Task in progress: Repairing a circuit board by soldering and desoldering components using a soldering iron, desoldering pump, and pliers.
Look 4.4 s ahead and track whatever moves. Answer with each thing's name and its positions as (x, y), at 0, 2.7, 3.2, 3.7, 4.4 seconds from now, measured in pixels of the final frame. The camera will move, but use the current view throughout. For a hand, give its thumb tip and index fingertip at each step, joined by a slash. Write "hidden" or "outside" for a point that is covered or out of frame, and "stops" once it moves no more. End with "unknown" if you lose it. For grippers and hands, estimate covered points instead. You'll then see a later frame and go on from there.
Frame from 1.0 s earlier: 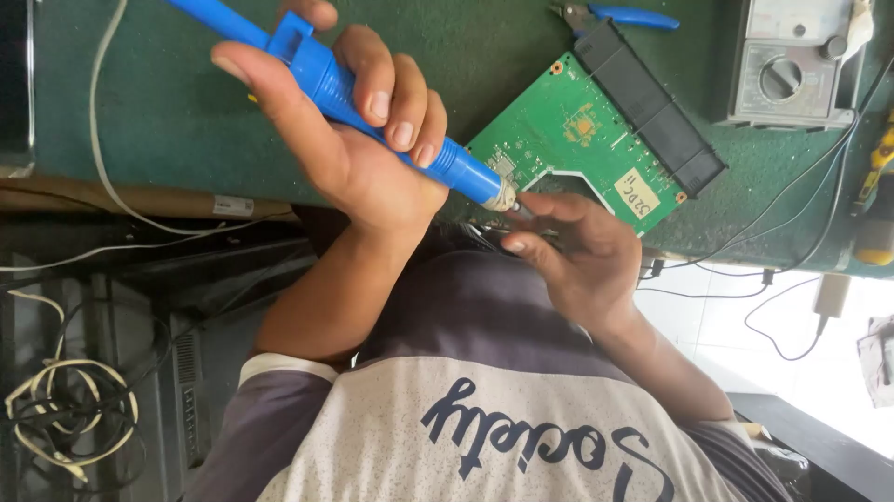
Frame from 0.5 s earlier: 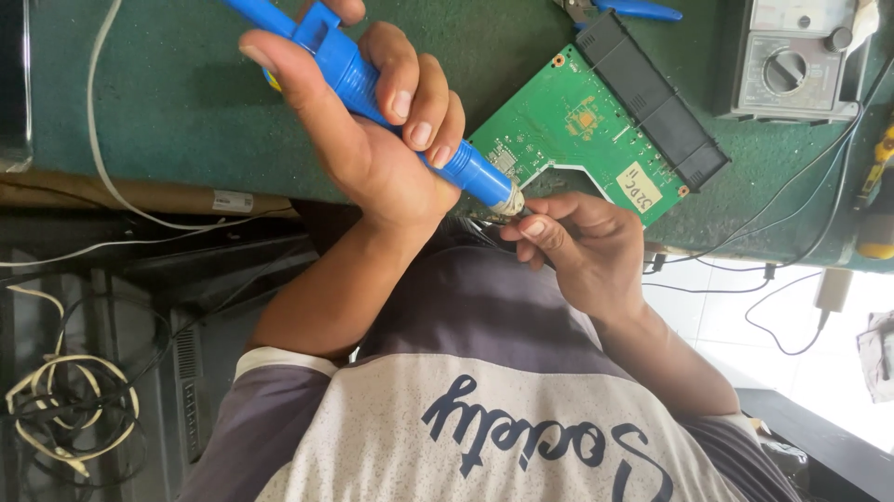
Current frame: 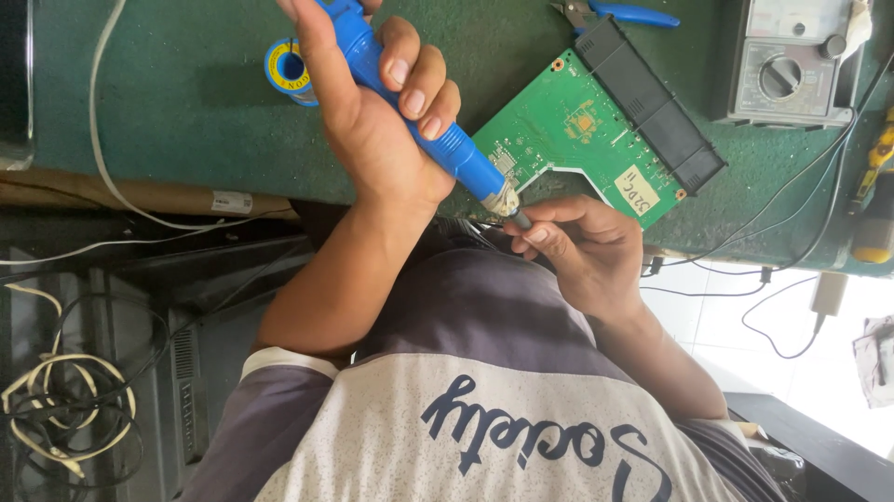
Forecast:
blue desoldering pump: (360, 49) (436, 91) (403, 97) stops
blue and yellow solder spool: (291, 70) (291, 70) (291, 70) (358, 161) (405, 162)
teal-handled soldering iron: hidden hidden (879, 280) (669, 228) (591, 223)
left hand: (285, 12)/(373, 16) (431, 120)/(407, 51) (325, 109)/(262, 60) (427, 187)/(427, 135) (454, 196)/(452, 152)

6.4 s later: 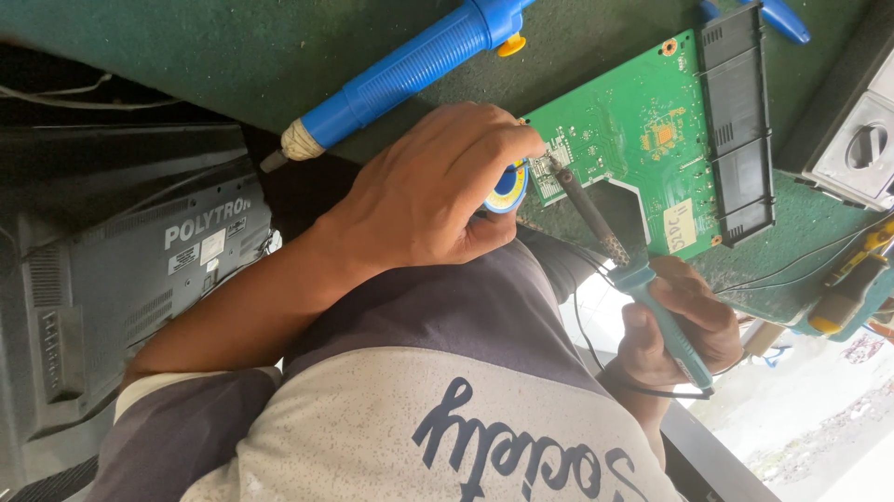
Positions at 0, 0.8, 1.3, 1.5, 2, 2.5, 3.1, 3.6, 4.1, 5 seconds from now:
green circuit board with black plastic edge: (657, 144) (657, 144) (657, 144) (657, 144) (682, 147) (717, 144) (718, 146) (741, 150) (792, 132) (767, 90)
blue and yellow solder spool: (507, 187) (460, 148) outside stops
teal-handled soldering iron: (631, 275) (634, 277) (634, 278) (634, 276) (672, 284) (742, 282) (724, 269) (760, 287) outside outside
left hand: (511, 202)/(533, 156) (505, 160)/(503, 89) (454, 58)/outside (518, 183)/(524, 102) (568, 186)/(580, 127) (631, 198)/(666, 107) (628, 182)/(653, 90) (661, 198)/(697, 105) (797, 127)/outside (768, 85)/(758, 123)
right hand: (637, 303)/(661, 299) (638, 305)/(659, 294) (640, 306)/(659, 296) (643, 306)/(659, 293) (684, 315)/(702, 304) (773, 319)/(774, 298) (747, 297)/(755, 280) (779, 318)/(785, 296) outside (834, 152)/outside

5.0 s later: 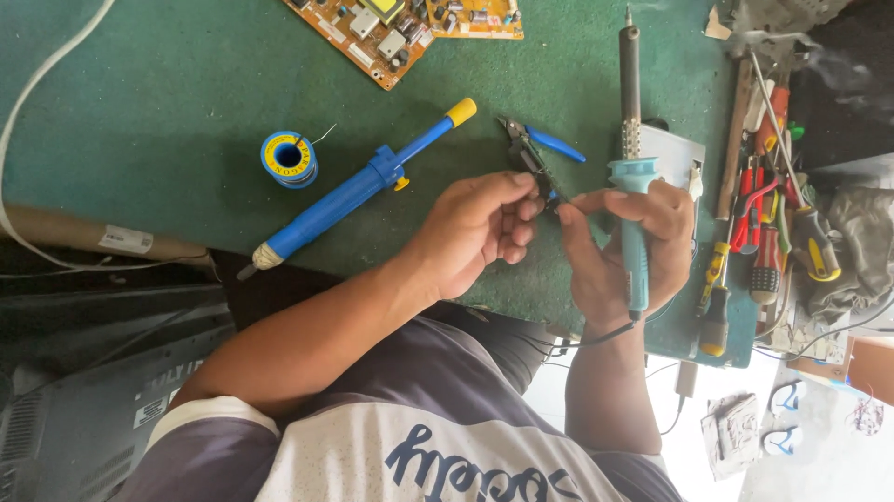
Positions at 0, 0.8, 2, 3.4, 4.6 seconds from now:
blue desoldering pump: (369, 181) (369, 181) (369, 181) (369, 181) (431, 206)
green circuit board with black plastic edge: (545, 184) (522, 218) (519, 227) stops
teal-handled soldering iron: (633, 173) (535, 254) (527, 314) stops
left hand: (527, 179)/(535, 199) (457, 223)/(458, 206) (419, 247)/(423, 223) (370, 190)/(370, 162) (426, 270)/(441, 148)
right hand: (556, 202)/(601, 193) (489, 286)/(520, 282) (539, 332)/(548, 325) (537, 333)/(548, 324) (533, 328)/(548, 317)

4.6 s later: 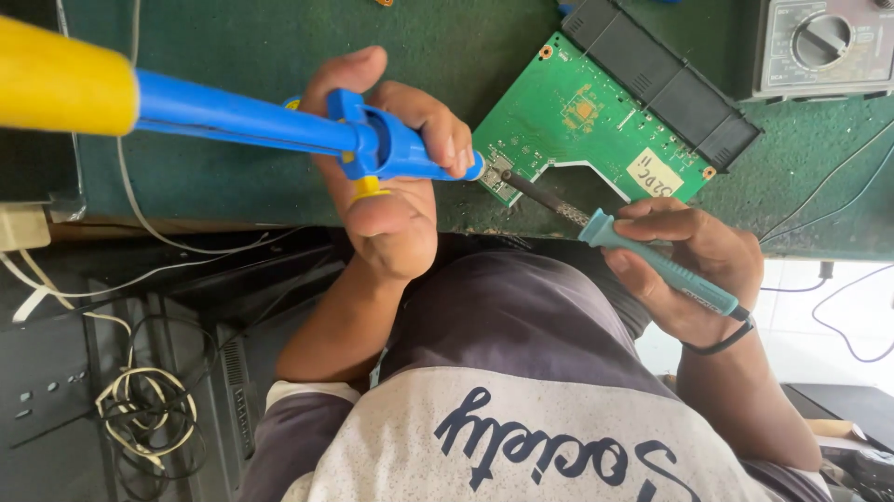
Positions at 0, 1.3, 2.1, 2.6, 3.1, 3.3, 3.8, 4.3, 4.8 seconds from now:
blue desoldering pump: (384, 146) (369, 155) (509, 270) (450, 148) (445, 158) stops
green circuit board with black plastic edge: (598, 120) (598, 120) (598, 120) (598, 120) (550, 120) (550, 119) (562, 120) (563, 119) (553, 117)
teal-handled soldering iron: (601, 230) (693, 219) (732, 202) (727, 213) (594, 238) (571, 238) (589, 246) (581, 255) (557, 260)
left hand: (361, 233)/(377, 68) (384, 225)/(380, 79) (547, 319)/(537, 255) (459, 183)/(443, 126) (449, 191)/(437, 134) (450, 193)/(440, 136) stops
right hand: (611, 253)/(631, 237) (729, 245)/(729, 227) (788, 275)/(779, 221) (754, 231)/(753, 230) (613, 255)/(626, 250) (590, 255)/(600, 249) (611, 262)/(618, 260) (591, 268)/(598, 270) (572, 282)/(571, 271)

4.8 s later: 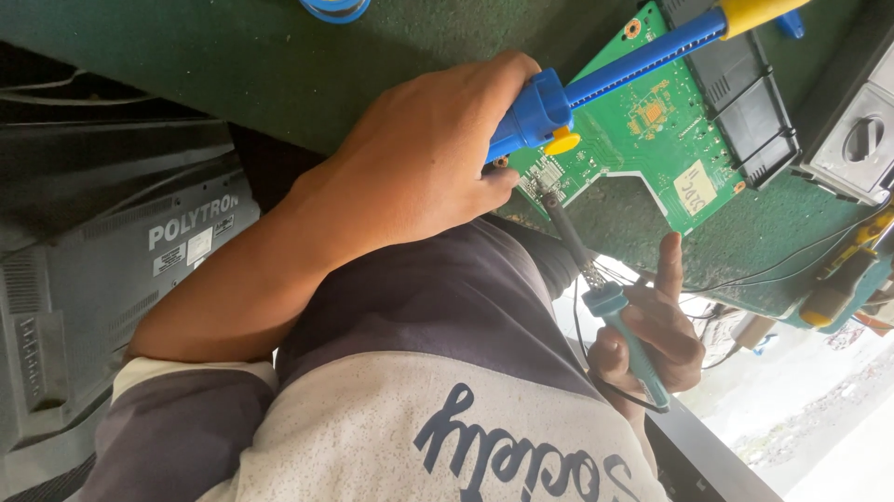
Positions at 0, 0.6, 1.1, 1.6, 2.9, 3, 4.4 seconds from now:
blue desoldering pump: (517, 121) (507, 106) (483, 56) (568, 123) (580, 156) (554, 247) outside
green circuit board with black plastic edge: (647, 128) (656, 125) (673, 129) (673, 129) (673, 129) (673, 129) (700, 124)
teal-handled soldering iron: (605, 300) (619, 300) (629, 302) (634, 303) (750, 356) (770, 352) outside
left hand: (503, 176)/(528, 108) (526, 173)/(535, 89) (515, 223)/outside (735, 325)/(794, 68) outside/(798, 262) (653, 453)/(702, 322) outside
right hand: (614, 329)/(625, 321) (642, 332)/(639, 319) (641, 331)/(650, 315) (648, 332)/(657, 316) (763, 360)/(751, 374) (750, 290)/(739, 355) (770, 192)/(831, 246)

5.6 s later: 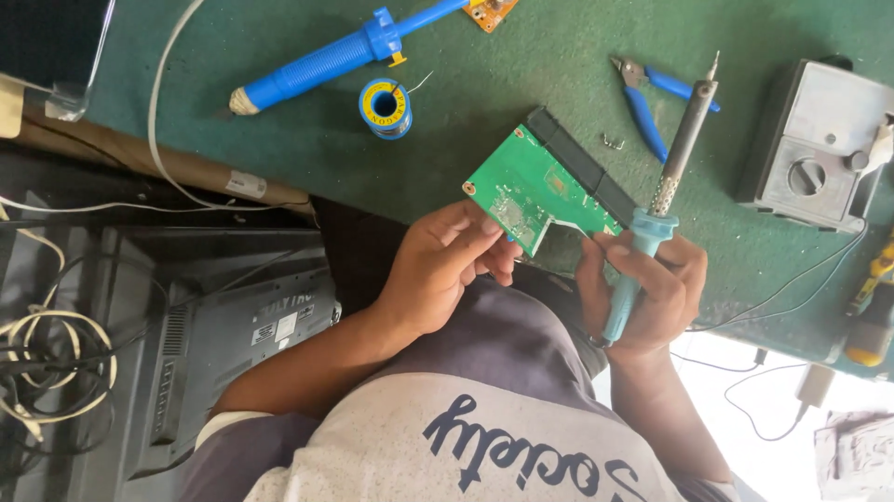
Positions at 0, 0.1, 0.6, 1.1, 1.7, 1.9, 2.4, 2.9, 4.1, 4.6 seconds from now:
green circuit board with black plastic edge: (556, 187) (555, 188) (561, 187) (561, 187) (586, 194) (577, 184) (585, 184) (598, 169) (608, 89) (642, 108)
teal-handled soldering iron: (652, 227) (653, 228) (660, 233) (658, 231) (740, 247) outside outside outside outside outside
blue-handled cutting pliers: (652, 95) (652, 95) (652, 95) (652, 95) (652, 95) (652, 95) (652, 95) (652, 95) outside (786, 43)
left hand: (500, 225)/(505, 239) (502, 235)/(504, 238) (511, 232)/(509, 234) (509, 230)/(506, 231) (477, 202)/(472, 160) (467, 180)/(458, 140) (481, 176)/(464, 131) (527, 199)/(499, 123) (664, 83)/outside (694, 62)/outside
right hand: (590, 231)/(616, 250) (590, 232)/(614, 251) (595, 235)/(618, 259) (593, 235)/(617, 259) (645, 290)/(695, 273) outside outside outside (804, 33)/outside (825, 53)/(738, 25)

